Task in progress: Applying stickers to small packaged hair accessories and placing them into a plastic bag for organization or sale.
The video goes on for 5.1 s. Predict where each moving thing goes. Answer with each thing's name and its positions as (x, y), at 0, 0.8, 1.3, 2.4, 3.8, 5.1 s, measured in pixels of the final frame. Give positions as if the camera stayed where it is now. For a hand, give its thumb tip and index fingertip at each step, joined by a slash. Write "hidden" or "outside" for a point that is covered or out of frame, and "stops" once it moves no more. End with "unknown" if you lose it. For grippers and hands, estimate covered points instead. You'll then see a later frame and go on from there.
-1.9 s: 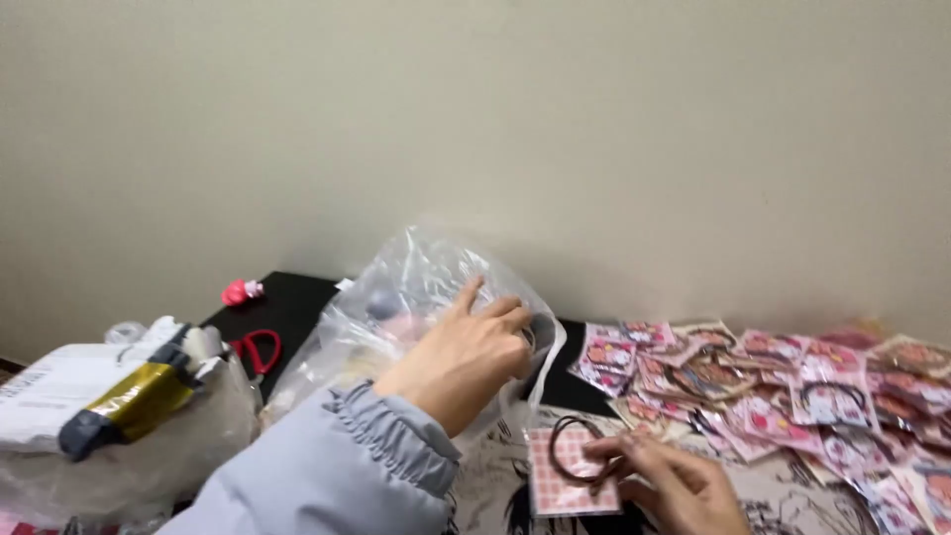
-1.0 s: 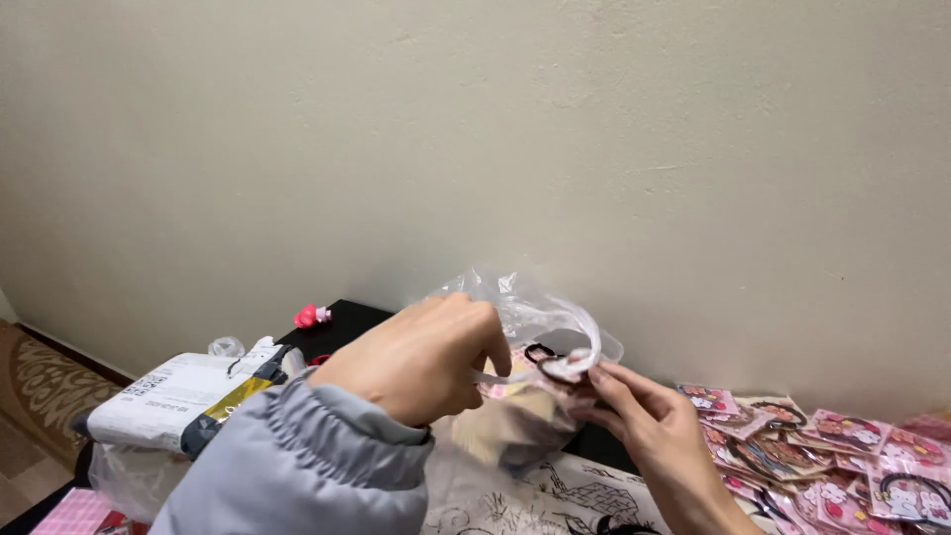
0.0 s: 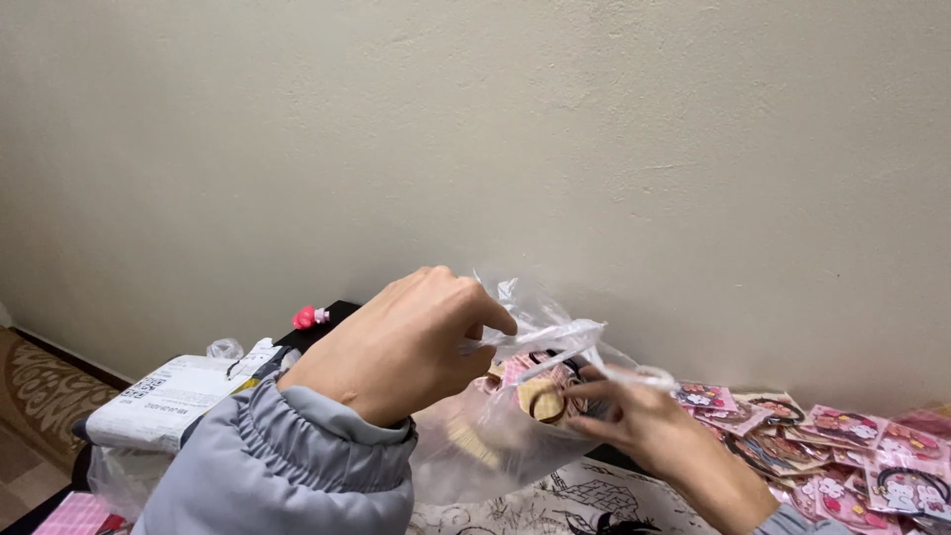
clear plastic bag: (513, 401) (486, 405) stops
yellow gingham packet with blue hair ties: hidden hidden outside (746, 511) (732, 503) (732, 503)
left hand: (465, 348)/(502, 352) outside outside outside/(733, 509) outside outside
right hand: (574, 426)/(565, 391) outside outside outside/(741, 516) outside outside

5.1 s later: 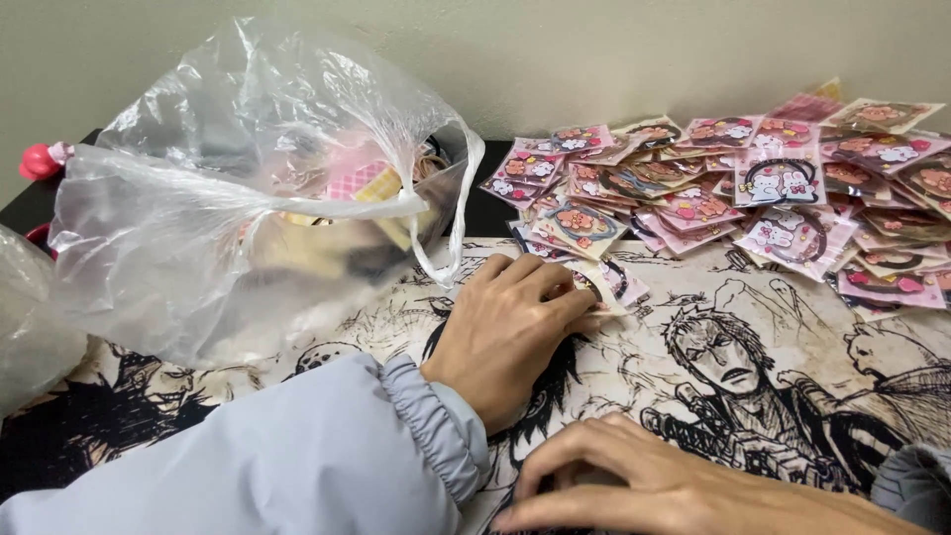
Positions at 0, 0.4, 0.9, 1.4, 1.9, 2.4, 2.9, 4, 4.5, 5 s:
yellow gingham packet: (594, 290) (599, 287) (564, 246) (597, 269) (590, 271) (580, 269) (584, 289) (589, 288) (593, 279) (593, 276)
dark brown hair ties: hidden hidden (564, 248) (597, 271) (594, 269) (582, 269) hidden hidden hidden hidden
left hand: (586, 322)/(588, 301) (571, 306)/(589, 294) (567, 266)/(558, 202) (597, 285)/(607, 264) (597, 285)/(609, 268) (588, 272)/(601, 262) (600, 282)/(607, 294) (599, 303)/(618, 276) (607, 295)/(606, 260) (601, 292)/(597, 257)
right hand: (582, 534)/(503, 526) outside/(502, 533) (598, 325)/(572, 293) (648, 285)/(637, 261) (624, 295)/(625, 227) (612, 307)/(614, 230) (604, 318)/(595, 251) (626, 296)/(609, 257) (630, 286)/(616, 250) (631, 282)/(616, 248)

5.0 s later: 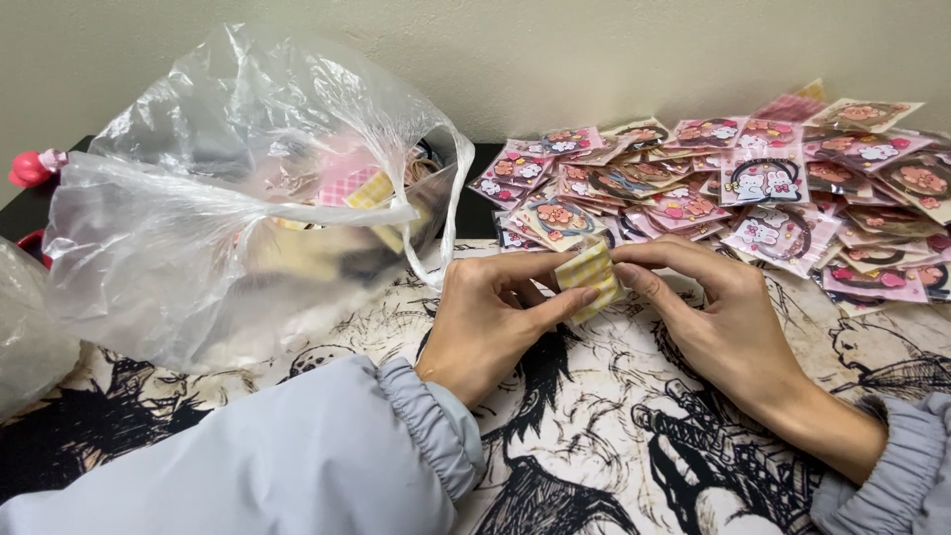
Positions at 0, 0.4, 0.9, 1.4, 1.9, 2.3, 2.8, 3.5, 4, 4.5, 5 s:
yellow gingham packet: (587, 278) (586, 279) (588, 274) (594, 252) (589, 255) (593, 250) (585, 256) (606, 276) (605, 277) (586, 322) (583, 322)
dark brown hair ties: hidden hidden hidden hidden hidden hidden (659, 243) (673, 327) (674, 329) hidden hidden
left hand: (595, 293)/(591, 258) (588, 288)/(584, 252) (584, 284)/(571, 248) (570, 278)/(569, 249) (564, 278)/(562, 245) (548, 278)/(562, 243) (565, 268)/(555, 224) (589, 294)/(559, 202) (593, 288)/(564, 203) (598, 296)/(599, 232) (599, 291)/(591, 217)
right hand: (624, 283)/(609, 250) (633, 265)/(615, 247) (641, 255)/(628, 238) (675, 241)/(689, 216) (671, 245)/(623, 240) (647, 258)/(625, 232) (694, 230)/(675, 244) (645, 259)/(620, 268) (634, 265)/(617, 278) (613, 314)/(592, 306) (616, 300)/(600, 290)

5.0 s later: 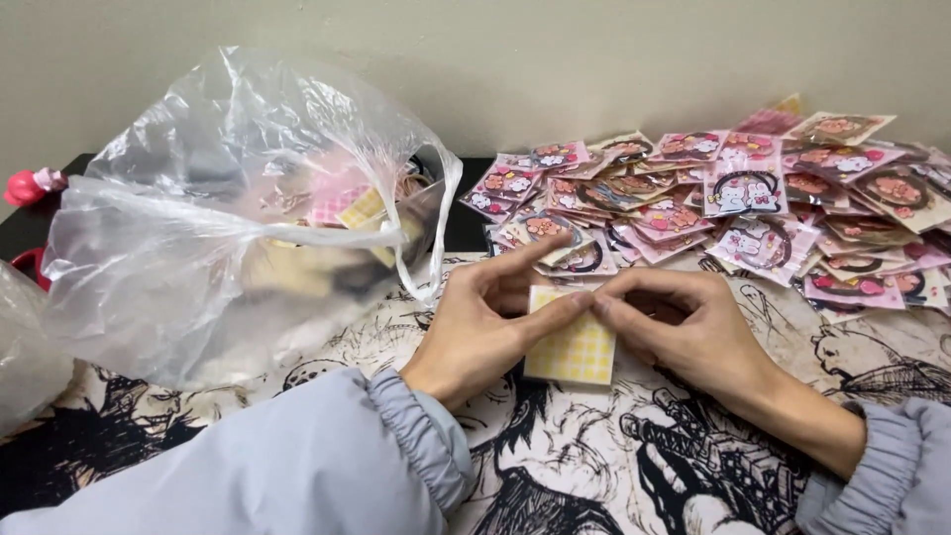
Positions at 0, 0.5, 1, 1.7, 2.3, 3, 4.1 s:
clear plastic bag: (253, 220) (253, 220) (253, 220) (253, 220) (253, 220) (257, 205) (231, 165)
yellow gingham packet: (571, 336) (586, 332) (578, 346) (581, 364) (620, 318) hidden (334, 218)
dark brown hair ties: hidden hidden (661, 307) (586, 346) (619, 300) hidden hidden
left hand: (585, 306)/(577, 233) (577, 294)/(579, 275) (562, 306)/(579, 290) (585, 326)/(587, 288) (565, 240)/(579, 219) (403, 235)/(423, 202) (337, 57)/(377, 11)
right hand: (603, 314)/(587, 304) (610, 283)/(596, 297) (598, 314)/(594, 247) (588, 328)/(591, 304) (650, 262)/(626, 296) unknown

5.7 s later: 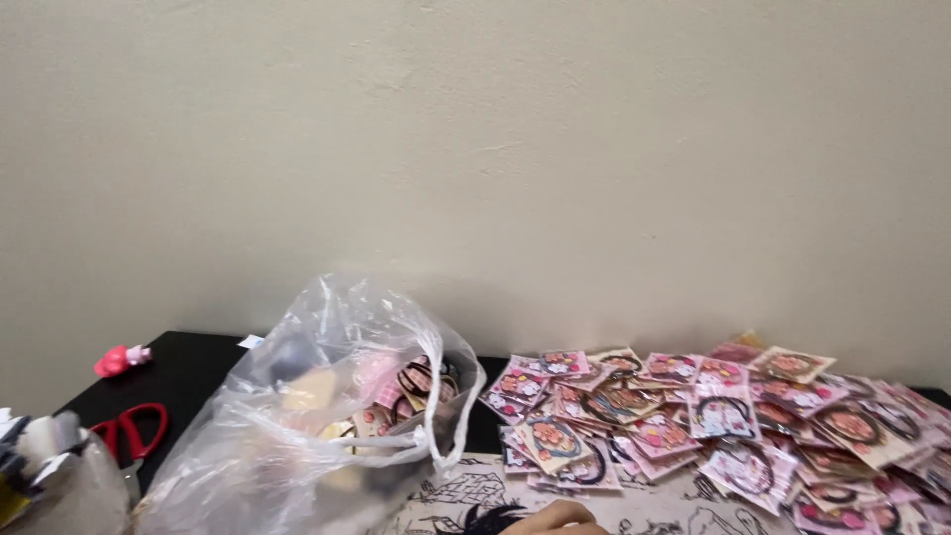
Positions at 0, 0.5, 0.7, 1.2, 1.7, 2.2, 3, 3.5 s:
yellow gingham packet with blue hair ties: (551, 440) (549, 451) (548, 442) (571, 444) (553, 500) (555, 505) (541, 496) (536, 493)

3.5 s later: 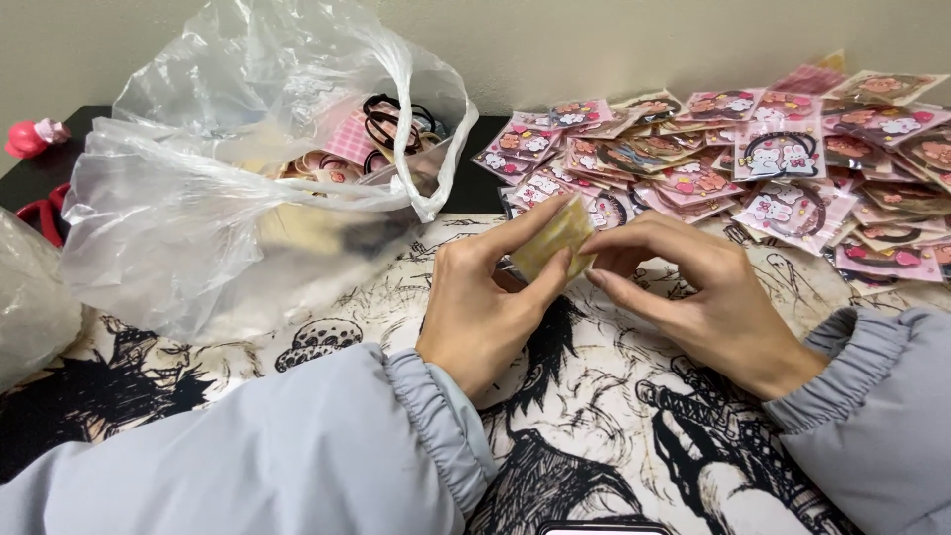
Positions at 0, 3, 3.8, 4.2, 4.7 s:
left hand: (568, 255)/(567, 192) (572, 268)/(574, 217) (565, 258)/(576, 196) (580, 259)/(584, 209) (587, 267)/(583, 213)
right hand: (601, 292)/(587, 249) outside outside outside/(484, 534) outside

